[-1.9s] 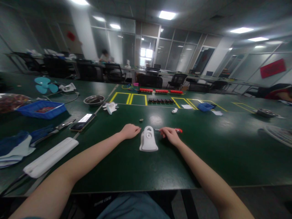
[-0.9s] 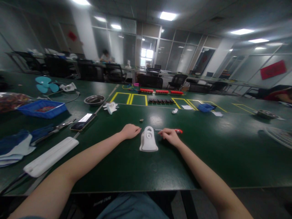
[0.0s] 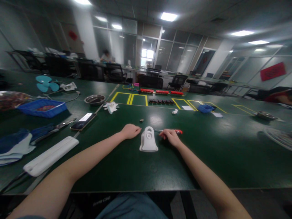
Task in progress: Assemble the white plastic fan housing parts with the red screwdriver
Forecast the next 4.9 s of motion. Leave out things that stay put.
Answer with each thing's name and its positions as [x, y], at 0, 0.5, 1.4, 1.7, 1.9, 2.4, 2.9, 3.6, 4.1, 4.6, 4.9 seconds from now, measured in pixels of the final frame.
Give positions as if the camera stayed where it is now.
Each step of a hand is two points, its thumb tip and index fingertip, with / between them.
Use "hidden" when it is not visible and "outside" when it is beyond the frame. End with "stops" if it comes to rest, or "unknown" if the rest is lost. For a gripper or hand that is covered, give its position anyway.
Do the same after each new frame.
small white plastic hinge bracket: [175, 112] [175, 112] [165, 115] [162, 116] [160, 117] [156, 124] [156, 125] [159, 122] [146, 132] [137, 119] [140, 122]
left hand: [142, 129]/[137, 134] [141, 129]/[137, 134] [141, 129]/[137, 133] [141, 129]/[137, 133] [141, 129]/[137, 133] [142, 129]/[137, 134] [141, 130]/[137, 133] [139, 128]/[142, 123] [144, 134]/[145, 128] [139, 123]/[136, 117] [142, 126]/[139, 120]
right hand: [164, 131]/[160, 136] [162, 129]/[164, 138] [171, 114]/[172, 112] unknown

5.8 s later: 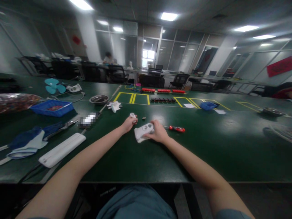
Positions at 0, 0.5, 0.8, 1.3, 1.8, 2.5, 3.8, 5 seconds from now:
small white plastic hinge bracket: [133, 116] [138, 120] [140, 122] [142, 124] stops
left hand: [139, 118]/[137, 116] [142, 125]/[142, 121] [145, 127]/[144, 122] [147, 130]/[145, 125] stops

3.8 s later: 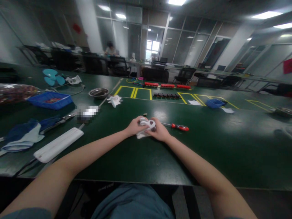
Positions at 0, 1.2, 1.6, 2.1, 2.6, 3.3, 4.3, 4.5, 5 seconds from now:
white plastic fan clip base: [145, 130] [145, 129] [145, 129] [145, 129] [143, 124] [145, 126] [135, 115] [134, 116] [137, 118]
small white plastic hinge bracket: [144, 122] [143, 121] [142, 120] [143, 121] [140, 114] [140, 113] hidden hidden hidden
small metal fitting: [145, 114] [145, 114] [145, 114] [145, 114] [145, 114] [145, 114] [144, 118] [147, 123] [149, 120]
left hand: [148, 126]/[147, 121] [147, 127]/[147, 121] [147, 126]/[147, 121] [147, 129]/[147, 121] [136, 123]/[137, 117] [142, 126]/[148, 117] [131, 109]/[135, 108] [130, 109]/[135, 108] [134, 111]/[139, 110]
right hand: [146, 132]/[150, 119] [147, 132]/[150, 120] [146, 132]/[150, 120] [147, 132]/[150, 119] [149, 134]/[148, 125] [150, 133]/[147, 128] [147, 120]/[145, 118] [149, 124]/[148, 123] [150, 121]/[150, 121]

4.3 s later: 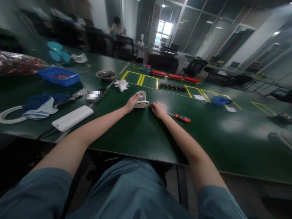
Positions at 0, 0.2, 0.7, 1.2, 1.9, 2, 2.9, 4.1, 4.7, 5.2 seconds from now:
white plastic fan clip base: [142, 102] [141, 102] [144, 105] [149, 108] [152, 118] [152, 119] [151, 115] [146, 108] [147, 110] [148, 110]
small white plastic hinge bracket: hidden hidden hidden [148, 98] [152, 103] [152, 103] [150, 101] hidden [147, 100] [148, 100]
small metal fitting: [150, 105] [152, 110] [155, 108] [154, 108] hidden hidden [152, 110] [146, 103] [147, 105] [148, 106]
left hand: [139, 94]/[143, 94] [139, 94]/[143, 94] [142, 97]/[146, 97] [147, 102]/[150, 101] [149, 115]/[157, 108] [149, 115]/[157, 109] [150, 112]/[156, 107] [148, 106]/[150, 102] [147, 108]/[151, 103] [147, 108]/[152, 104]
right hand: [152, 107]/[150, 106] [154, 111]/[153, 110] [156, 108]/[155, 109] [156, 110]/[154, 108] [154, 115]/[153, 114] [154, 115]/[153, 114] [157, 111]/[158, 112] [155, 114]/[154, 113] stops

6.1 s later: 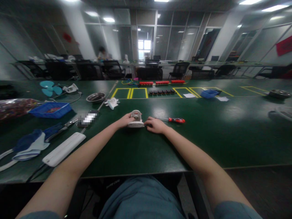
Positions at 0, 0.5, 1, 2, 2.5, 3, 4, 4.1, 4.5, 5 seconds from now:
white plastic fan clip base: [136, 121] [136, 122] [141, 124] [141, 123] [141, 123] [141, 124] [141, 121] [141, 121] [135, 116] [130, 114]
left hand: [137, 119]/[141, 114] [137, 119]/[141, 114] [139, 122]/[144, 116] [139, 121]/[144, 114] [138, 121]/[144, 114] [138, 121]/[144, 114] [140, 122]/[144, 115] [141, 121]/[143, 114] [135, 114]/[137, 109] [127, 111]/[128, 108]
right hand: [148, 128]/[144, 125] [148, 122]/[147, 122] [144, 123]/[143, 122] [141, 122]/[143, 122] [141, 121]/[142, 120] [140, 121]/[142, 119] [141, 118]/[147, 116] [141, 117]/[147, 116] [156, 117]/[157, 116] [174, 120]/[178, 117]

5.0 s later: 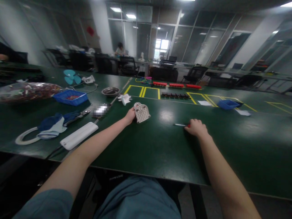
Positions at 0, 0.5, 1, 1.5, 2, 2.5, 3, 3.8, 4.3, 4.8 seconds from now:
red and black screwdriver: [187, 126] [181, 120] [169, 124] [168, 124] [165, 123] [158, 126] [156, 125] [156, 124] [159, 125] [160, 124]
right hand: [186, 127]/[190, 123] [181, 124]/[183, 122] [168, 129]/[168, 126] [165, 129]/[166, 125] [163, 129]/[163, 122] [159, 131]/[158, 125] [155, 131]/[154, 125] [155, 130]/[155, 125] [155, 130]/[157, 123] [156, 131]/[157, 122]

